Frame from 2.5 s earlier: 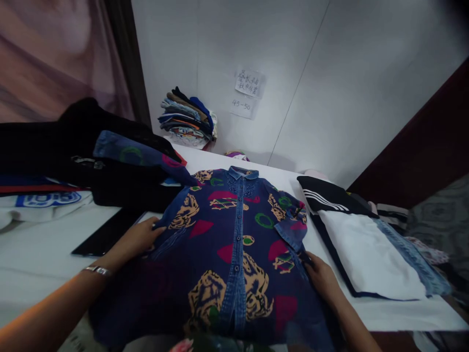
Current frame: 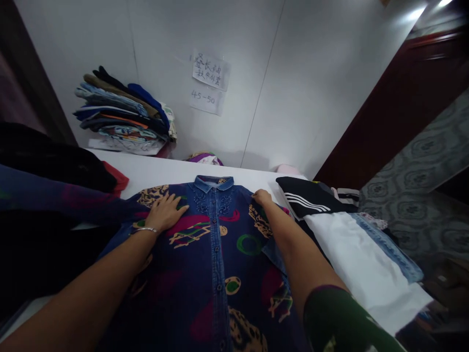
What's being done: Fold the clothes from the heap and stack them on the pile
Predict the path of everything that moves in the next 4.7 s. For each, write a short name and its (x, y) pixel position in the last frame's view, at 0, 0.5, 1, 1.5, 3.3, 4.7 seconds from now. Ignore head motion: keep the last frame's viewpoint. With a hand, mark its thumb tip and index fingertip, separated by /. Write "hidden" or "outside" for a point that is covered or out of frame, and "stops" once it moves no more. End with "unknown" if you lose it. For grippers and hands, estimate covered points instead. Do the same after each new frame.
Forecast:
navy patterned denim shirt: (216, 262) (215, 259) (216, 260) (215, 260) (217, 263) (225, 287)
left hand: (187, 207)/(181, 198) (186, 207)/(182, 198) (186, 207)/(183, 199) (186, 206)/(184, 199) (186, 206)/(185, 199) (311, 243)/(302, 240)
right hand: (254, 196)/(254, 196) (258, 191)/(257, 190) (239, 197)/(243, 190) (241, 204)/(246, 197) (247, 219)/(248, 207) (315, 248)/(299, 240)

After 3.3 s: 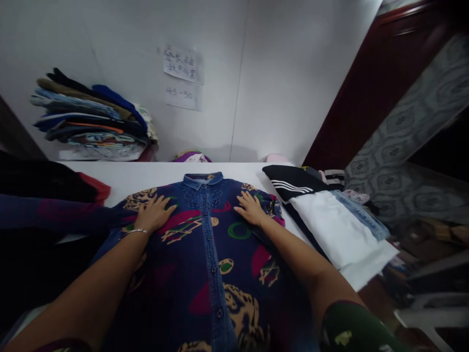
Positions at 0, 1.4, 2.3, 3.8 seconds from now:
navy patterned denim shirt: (211, 254) (216, 270) (218, 275) (208, 282)
left hand: (174, 206)/(172, 200) (290, 221)/(283, 221) (296, 227)/(290, 236) unknown
right hand: (235, 210)/(236, 199) (295, 225)/(283, 221) (300, 233)/(292, 208) (241, 318)/(231, 272)

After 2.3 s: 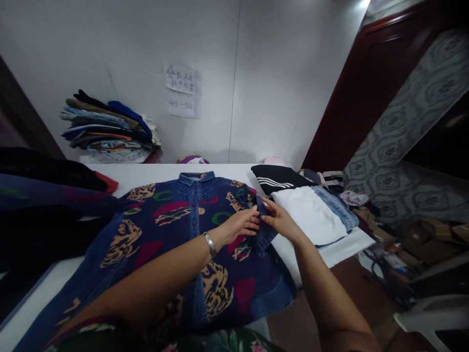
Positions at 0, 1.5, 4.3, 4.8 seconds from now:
navy patterned denim shirt: (192, 244) (186, 252) (184, 251) (189, 252)
right hand: (264, 216)/(262, 197) (208, 278)/(206, 248) (188, 225)/(187, 215) unknown

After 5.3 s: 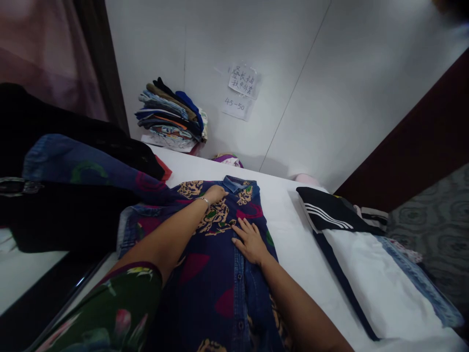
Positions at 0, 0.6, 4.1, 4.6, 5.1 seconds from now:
navy patterned denim shirt: (222, 264) (221, 263) (214, 267) (213, 268) (208, 267)
left hand: (229, 194)/(226, 194) (228, 190)/(222, 196) (210, 197)/(206, 199) unknown

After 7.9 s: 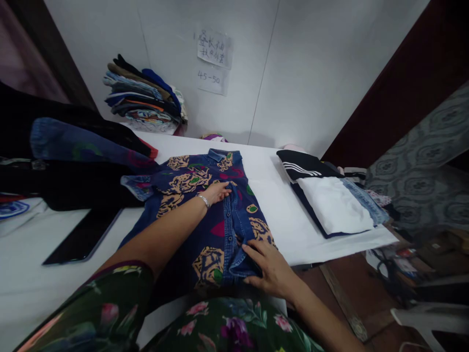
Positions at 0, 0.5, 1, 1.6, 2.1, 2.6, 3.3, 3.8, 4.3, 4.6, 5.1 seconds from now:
navy patterned denim shirt: (209, 223) (207, 222) (208, 217) (209, 215) (216, 211) (205, 213) (206, 215) (211, 214) (214, 214) (213, 216) (212, 221)
right hand: (246, 280)/(242, 248) (227, 282)/(219, 275) (236, 251)/(234, 228) (229, 236)/(231, 214) (229, 242)/(228, 220) (230, 247)/(227, 222) (239, 158)/(236, 160) (243, 153)/(234, 158) (240, 168)/(239, 166) (243, 181)/(241, 178) (244, 176)/(238, 177)

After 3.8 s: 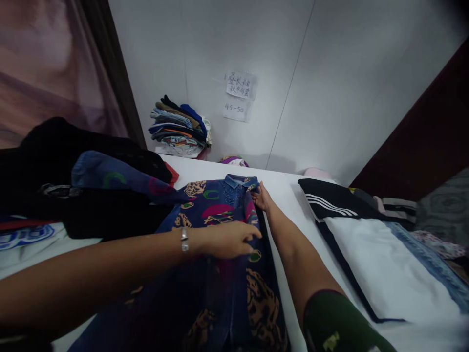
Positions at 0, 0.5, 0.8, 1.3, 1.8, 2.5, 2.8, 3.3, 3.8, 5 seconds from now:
navy patterned denim shirt: (220, 256) (223, 257) (222, 260) (221, 263) (218, 260) (218, 260) (219, 258) (219, 257) (216, 260) (214, 264)
left hand: (251, 253)/(263, 241) (270, 321)/(272, 273) (274, 279)/(274, 265) (243, 225)/(242, 209) (238, 211)/(237, 222) (240, 212)/(238, 215) unknown
right hand: (261, 182)/(252, 186) (258, 200)/(257, 196) (260, 217)/(257, 212) (261, 210)/(254, 211) (257, 207)/(248, 209) (255, 211)/(250, 212) (260, 204)/(257, 204) (254, 186)/(257, 184) (259, 201)/(263, 196) (248, 299)/(246, 263)

